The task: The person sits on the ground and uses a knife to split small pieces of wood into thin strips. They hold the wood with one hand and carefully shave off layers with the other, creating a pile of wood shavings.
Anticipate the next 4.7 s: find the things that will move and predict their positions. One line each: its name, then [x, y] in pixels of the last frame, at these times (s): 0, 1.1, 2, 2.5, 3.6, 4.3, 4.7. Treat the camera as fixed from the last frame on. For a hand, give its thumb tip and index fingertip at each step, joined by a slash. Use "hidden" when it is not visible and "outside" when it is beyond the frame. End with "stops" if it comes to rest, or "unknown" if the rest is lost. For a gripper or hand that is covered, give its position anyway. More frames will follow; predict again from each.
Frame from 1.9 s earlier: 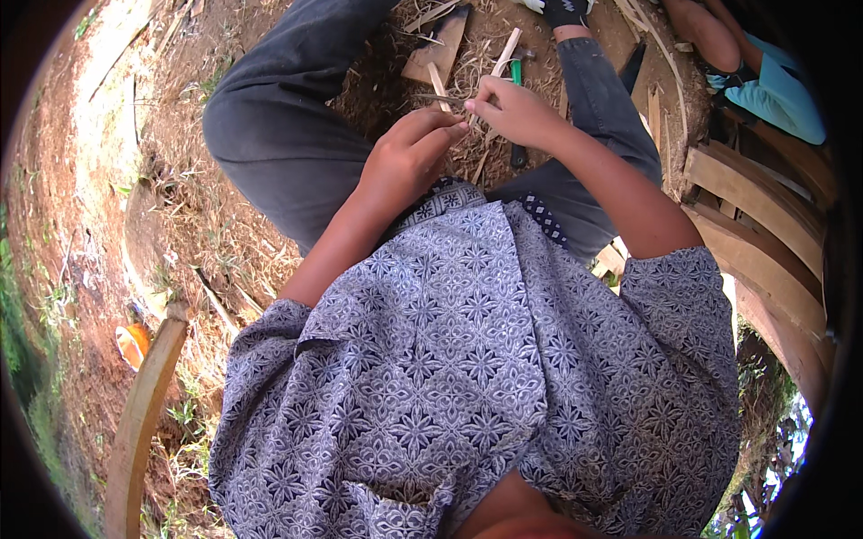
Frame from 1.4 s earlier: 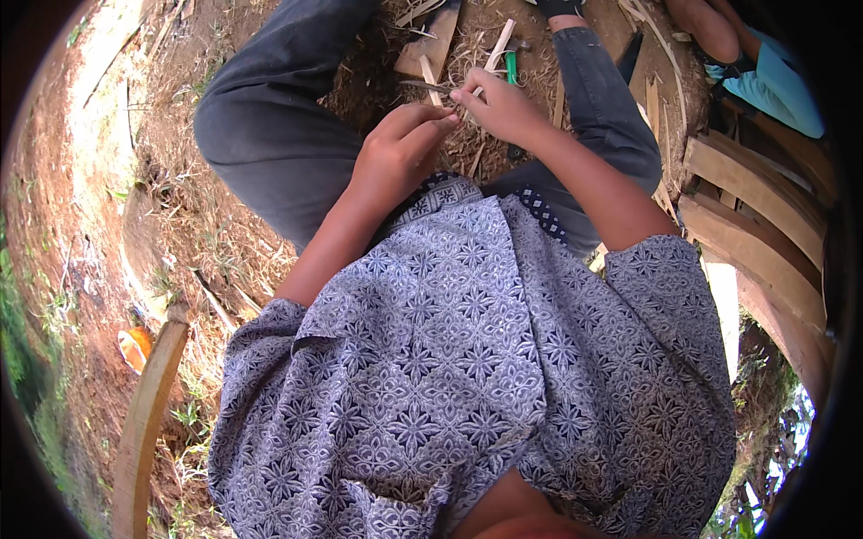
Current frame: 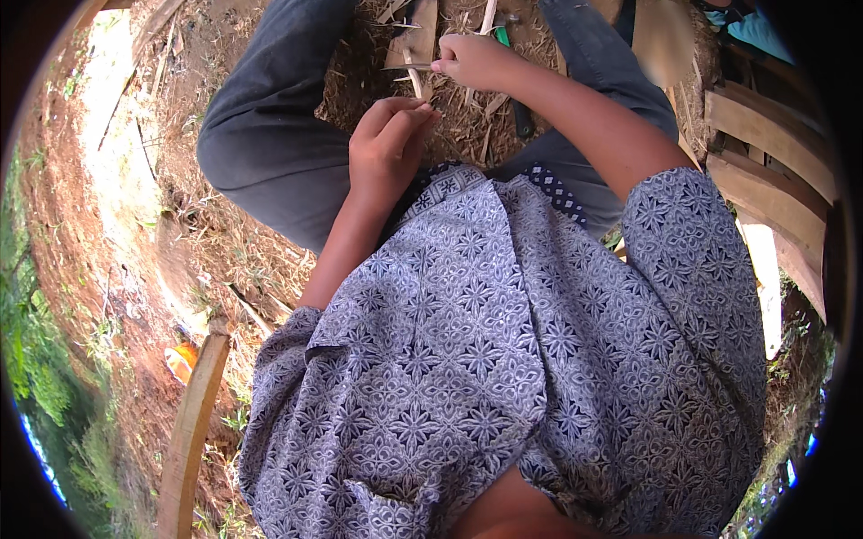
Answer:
left hand: [433, 118]/[425, 113] [444, 119]/[437, 121] [469, 127]/[451, 129] [469, 129]/[454, 131] [476, 129]/[450, 134] [483, 131]/[461, 137] [486, 138]/[463, 142]
right hand: [430, 68]/[453, 64] [435, 66]/[454, 62] [427, 66]/[457, 63] [422, 57]/[445, 54] [424, 60]/[478, 75] [435, 48]/[465, 55] [436, 42]/[458, 50]

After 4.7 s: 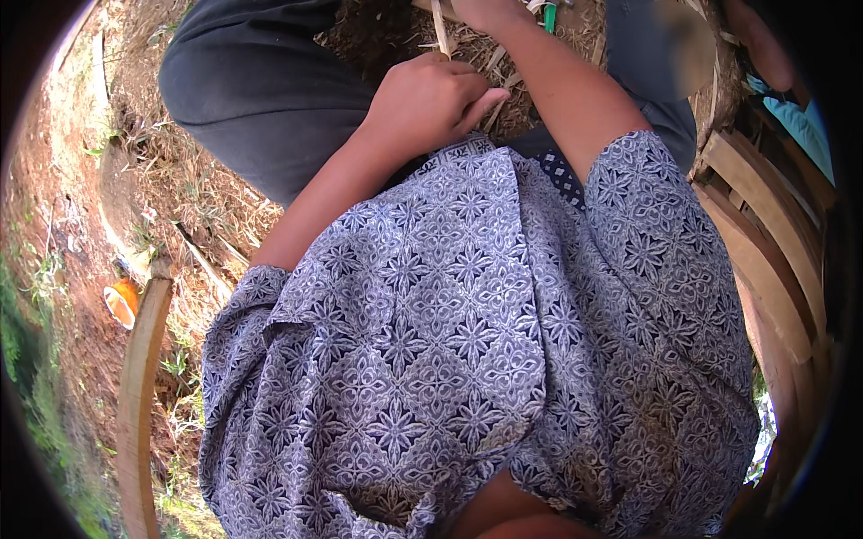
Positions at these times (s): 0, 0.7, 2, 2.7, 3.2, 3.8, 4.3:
thin pale wooden stick: [442, 42] [443, 39] outside outside [383, 4] [377, 5] outside
wooden-handled knife: [446, 6] [450, 8] outside [577, 25] [412, 6] [386, 3] outside
left hand: [495, 98]/[468, 95] [499, 98]/[465, 98] [431, 34]/outside [351, 14]/[328, 13] [376, 22]/[363, 31] [368, 19]/[346, 29] [371, 2]/[349, 5]
right hand: outside/[476, 1] outside/[482, 11] [452, 4]/[446, 12] outside [417, 16]/[414, 6] [391, 9]/[394, 5] outside

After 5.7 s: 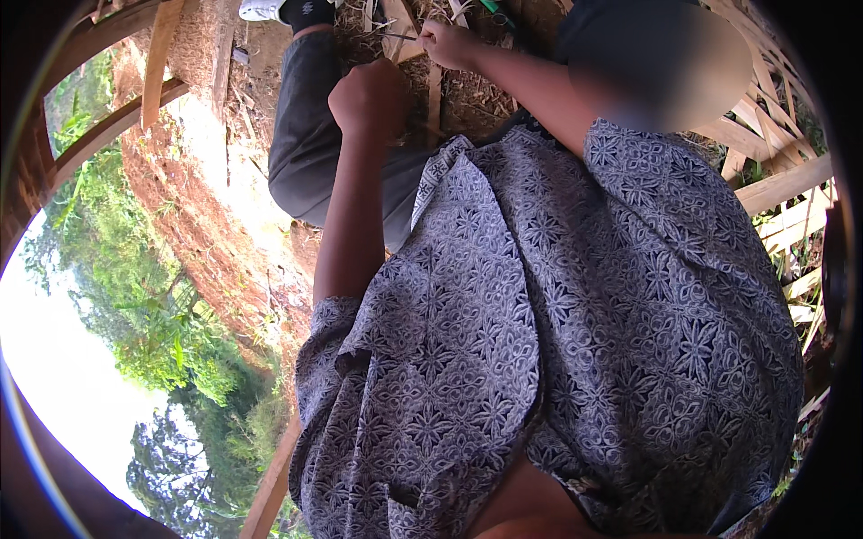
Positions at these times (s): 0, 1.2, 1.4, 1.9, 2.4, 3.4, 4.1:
thin pale wooden stick: [396, 53] [403, 59] [401, 59] [398, 67] [395, 62] [405, 55] [415, 52]
wooden-handled knife: [417, 39] [420, 42] [418, 43] [424, 36] [422, 39] [444, 25] [447, 17]
left hand: [389, 74]/[382, 84] [396, 91]/[395, 97] [393, 90]/[392, 97] [401, 83]/[397, 94] [394, 81]/[388, 95] [403, 80]/[401, 92] [423, 86]/[424, 94]
right hand: [411, 43]/[419, 43] [421, 43]/[428, 42] [416, 45]/[426, 43] [436, 29]/[444, 26] [430, 44]/[430, 30] [447, 28]/[453, 21] [447, 20]/[461, 17]

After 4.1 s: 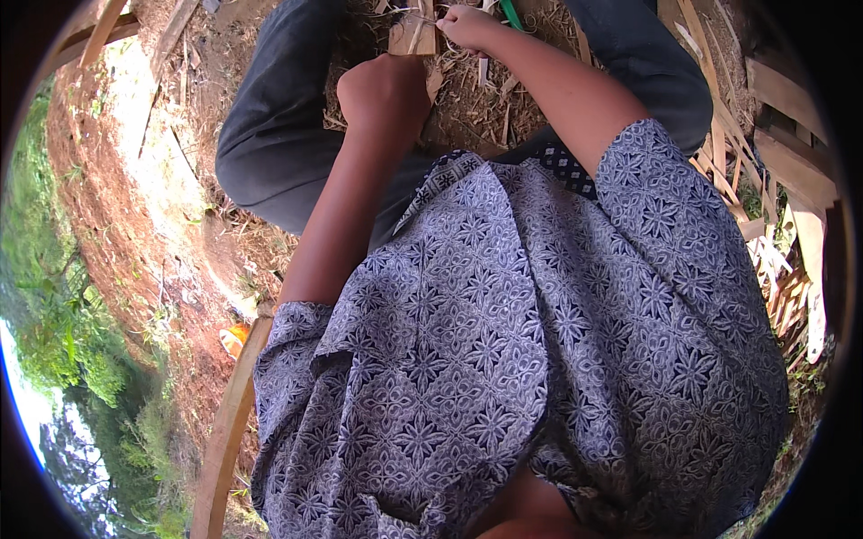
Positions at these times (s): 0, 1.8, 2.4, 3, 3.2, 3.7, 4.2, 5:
thin pale wooden stick: [413, 46] [417, 50] [417, 56] [414, 55] [416, 49] [408, 30] [360, 5] [344, 19]
wooden-handled knife: [436, 22] [452, 16] [462, 9] [447, 11] [442, 3] [458, 28] [415, 23] [394, 36]
left hand: [409, 81]/[404, 89] [413, 79]/[408, 95] [413, 89]/[412, 103] [413, 75]/[410, 98] [416, 67]/[413, 91] [405, 29]/[402, 23] outside [327, 10]/[328, 13]
right hand: [436, 24]/[448, 25] [451, 18]/[469, 19] [461, 13]/[478, 15] [451, 14]/[466, 15] [448, 7]/[460, 8] [453, 39]/[445, 22] [421, 31]/[415, 19] [398, 40]/[393, 29]

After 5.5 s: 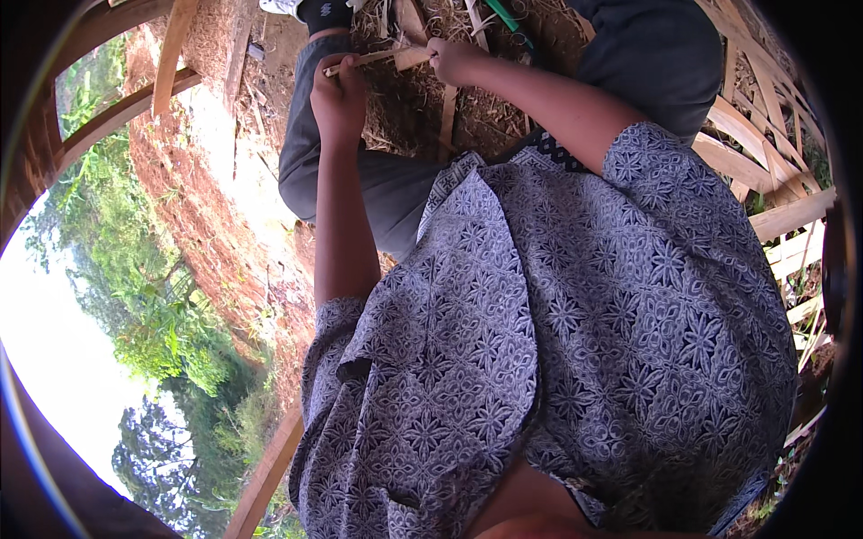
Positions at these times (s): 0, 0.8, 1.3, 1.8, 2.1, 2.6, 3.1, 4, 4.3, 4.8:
wooden-handled knife: [429, 51] [429, 56] [400, 59] [388, 63] [426, 49] [396, 56] [381, 61] [426, 49] [439, 49] [386, 55]
left hand: [347, 60]/[351, 61] [348, 60]/[356, 63] [343, 73]/[353, 74] [352, 68]/[354, 70] [352, 62]/[356, 65] [358, 71]/[362, 71] [359, 73]/[366, 71] [353, 57]/[354, 62] [360, 57]/[355, 66] [366, 65]/[356, 71]
right hand: [428, 59]/[424, 52] [432, 63]/[429, 54] [405, 72]/[399, 60] [404, 71]/[397, 60] [428, 61]/[425, 54] [403, 64]/[397, 54] [402, 66]/[386, 55] [429, 57]/[425, 49] [432, 58]/[430, 48] [397, 57]/[391, 50]

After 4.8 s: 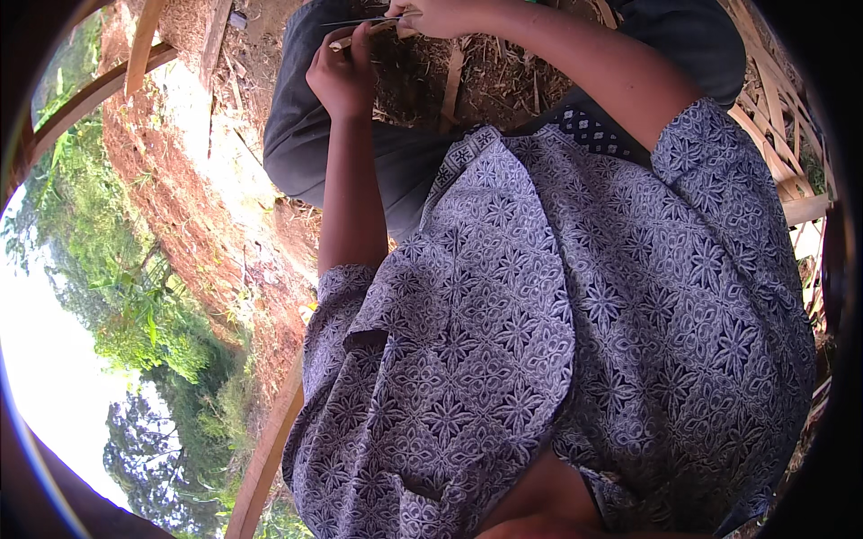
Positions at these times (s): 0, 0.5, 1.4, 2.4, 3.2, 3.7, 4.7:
wooden-handled knife: [391, 18] [414, 21] [437, 17] [445, 17] [433, 19] [408, 25] [428, 19]
left hand: [370, 25]/[357, 31] [380, 23]/[369, 28] [377, 23]/[366, 30] [381, 19]/[370, 31] [375, 23]/[364, 38] [370, 26]/[362, 45] [363, 25]/[358, 49]
right hand: [403, 20]/[396, 13] [430, 27]/[427, 19] [441, 21]/[436, 13] [469, 34]/[464, 23] [443, 25]/[440, 15] [422, 30]/[413, 16] [434, 25]/[428, 20]

